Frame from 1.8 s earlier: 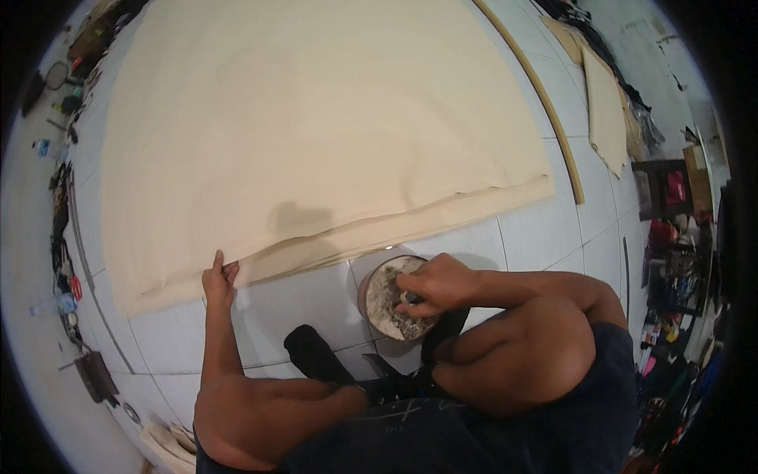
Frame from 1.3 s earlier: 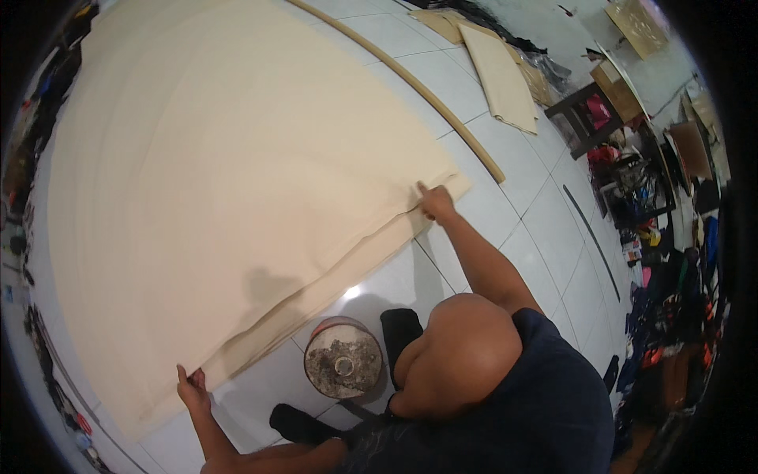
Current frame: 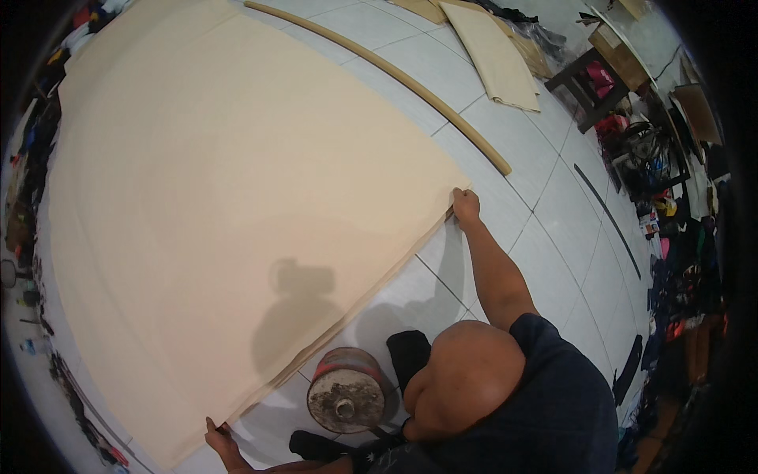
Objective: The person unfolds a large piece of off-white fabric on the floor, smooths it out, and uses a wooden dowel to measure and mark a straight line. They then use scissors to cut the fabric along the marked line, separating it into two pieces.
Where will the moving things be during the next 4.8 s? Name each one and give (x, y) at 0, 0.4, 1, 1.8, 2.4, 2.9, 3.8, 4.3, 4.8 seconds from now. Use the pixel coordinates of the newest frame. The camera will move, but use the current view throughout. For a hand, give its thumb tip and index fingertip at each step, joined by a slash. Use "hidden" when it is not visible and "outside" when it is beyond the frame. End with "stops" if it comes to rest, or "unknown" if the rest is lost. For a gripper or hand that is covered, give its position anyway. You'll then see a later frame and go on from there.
large off-white fabric sheet: (213, 190) (215, 192) (220, 252) (131, 307) (119, 348) (126, 327) (135, 130) stops
left hand: (201, 419)/(210, 419) (200, 424)/(211, 425) (209, 414)/(218, 416) (170, 444)/(172, 441) (162, 470)/(167, 469) (171, 463)/(178, 463) (174, 419)/(157, 423) (230, 398)/(200, 389) (254, 392)/(222, 378)
right hand: (448, 189)/(449, 197) (447, 196)/(446, 207) (441, 177)/(451, 155) (361, 331)/(324, 301) (352, 338)/(331, 302) (356, 332)/(334, 297) (374, 323)/(333, 303) (351, 415)/(324, 401) (344, 394)/(343, 379)

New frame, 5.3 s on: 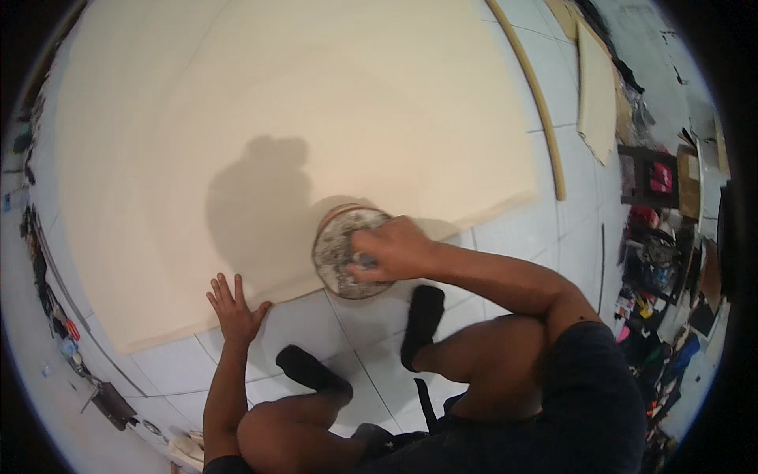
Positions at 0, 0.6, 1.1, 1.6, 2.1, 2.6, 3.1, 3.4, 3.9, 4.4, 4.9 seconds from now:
large off-white fabric sheet: (278, 118) (278, 118) (278, 118) (278, 118) (278, 118) (278, 118) (278, 118) (278, 118) outside hidden outside
left hand: (267, 303)/(237, 276) (471, 437)/(423, 393) (653, 217)/(603, 235) outside unknown
right hand: (356, 271)/(364, 250) (612, 347)/(615, 324) (668, 240)/(662, 245) (671, 109)/(668, 116) (647, 51)/(643, 49) unknown

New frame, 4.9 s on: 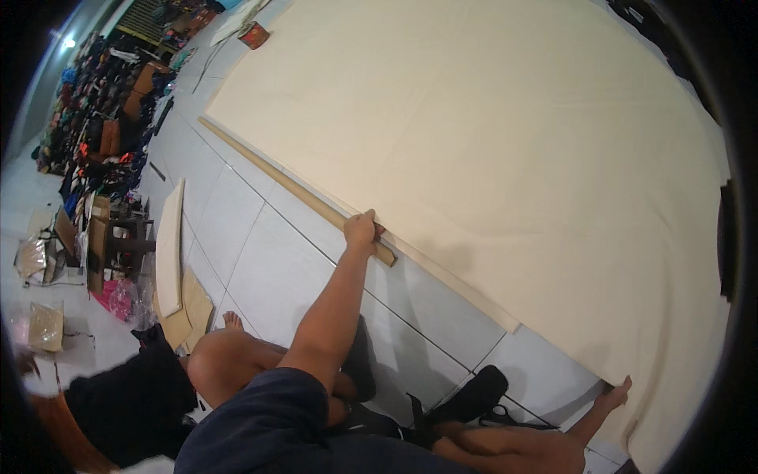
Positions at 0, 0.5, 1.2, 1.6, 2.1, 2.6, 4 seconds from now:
large off-white fabric sheet: (509, 136) (519, 180) (539, 224) (540, 227) (491, 115) stops
long tan dowel: (290, 186) (290, 186) (290, 186) (290, 186) (290, 186) (290, 186) (367, 129)
left hand: (372, 208)/(374, 214) (364, 224)/(359, 224) (350, 209)/(350, 215) (366, 201)/(344, 190) (404, 213)/(381, 188) (346, 187)/(333, 175) (324, 202)/(322, 199)
right hand: (629, 376)/(622, 371) (615, 382)/(607, 380) (608, 385)/(597, 398) (611, 395)/(602, 400) (590, 326)/(614, 315) (601, 346)/(621, 349) (477, 273)/(487, 242)

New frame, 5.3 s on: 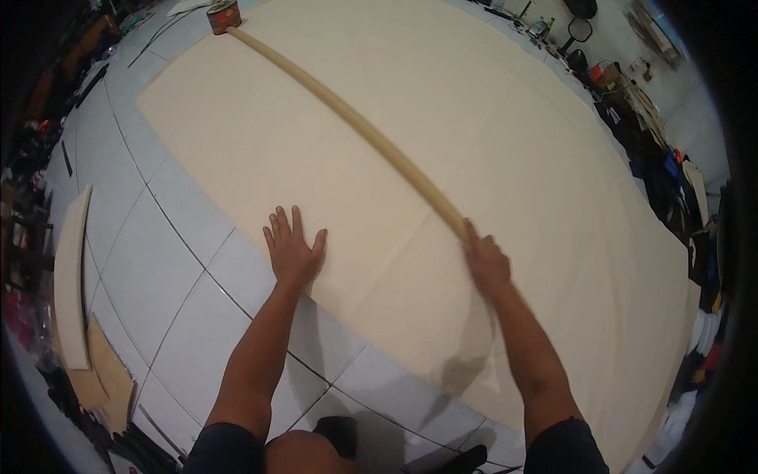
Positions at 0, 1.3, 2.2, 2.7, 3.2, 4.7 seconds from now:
long tan dowel: (373, 136) (584, 178) (609, 281) (410, 223) (321, 269) (522, 111)
left hand: (323, 232)/(294, 208) (321, 233)/(295, 207) (374, 307)/(360, 269) (362, 313)/(354, 282) (257, 268)/(246, 258) (376, 218)/(353, 187)
right hand: (468, 249)/(471, 223) (582, 265)/(592, 251) (573, 359)/(586, 348) (462, 383)/(473, 358) (449, 385)/(449, 364) (564, 178)/(563, 161)

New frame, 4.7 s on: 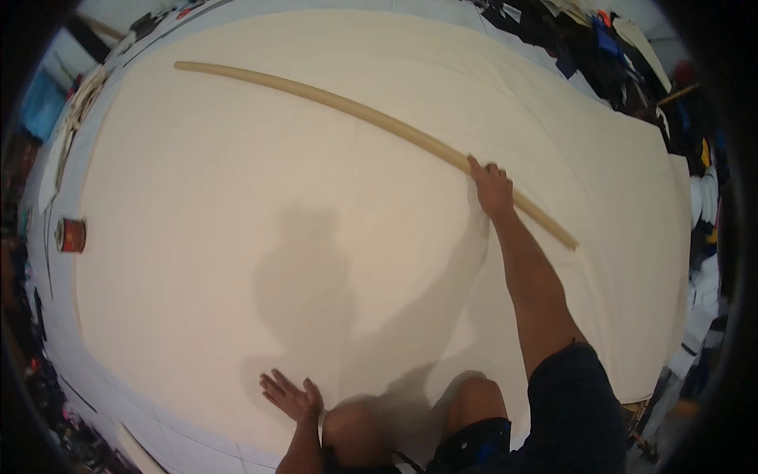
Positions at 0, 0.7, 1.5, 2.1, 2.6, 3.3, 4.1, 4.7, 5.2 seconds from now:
long tan dowel: (385, 121) (412, 102) (382, 108) (392, 108) (444, 116) (567, 189) (554, 284) (395, 367) (328, 452)
left hand: (306, 380)/(272, 371) (403, 118)/(375, 102) (402, 134)/(373, 113) (405, 127)/(376, 109) (402, 116)/(377, 102) (360, 420)/(355, 398) (240, 462)/(231, 453) (303, 442)/(287, 433) (314, 444)/(309, 442)
right hand: (480, 181)/(470, 158) (472, 112)/(470, 106) (499, 58)/(515, 58) (413, 109)/(410, 88) (527, 229)/(532, 209) (563, 283)/(571, 269) (527, 379)/(540, 365) (432, 384)/(422, 378) (410, 467)/(395, 462)

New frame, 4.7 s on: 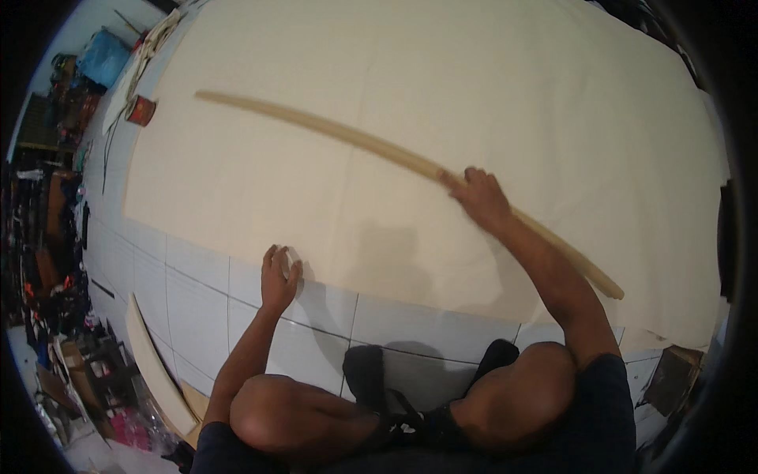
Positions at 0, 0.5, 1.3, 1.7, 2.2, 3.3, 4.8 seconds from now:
large off-white fabric sheet: (426, 130) (426, 130) (426, 130) (426, 130) (419, 114) (459, 144) (459, 144)
long tan dowel: (415, 162) (326, 305) (249, 288) (232, 285) stops
left hand: (298, 267)/(285, 253) (313, 292)/(310, 300) (225, 270)/(207, 274) (268, 252)/(260, 263) (272, 247)/(279, 251) (408, 131)/(384, 106) (473, 36)/(451, 22)
right hand: (457, 195)/(443, 173) (422, 336)/(404, 316) (533, 314)/(542, 291) (519, 285)/(534, 261) (566, 308)/(577, 296) (513, 209)/(526, 185) outside

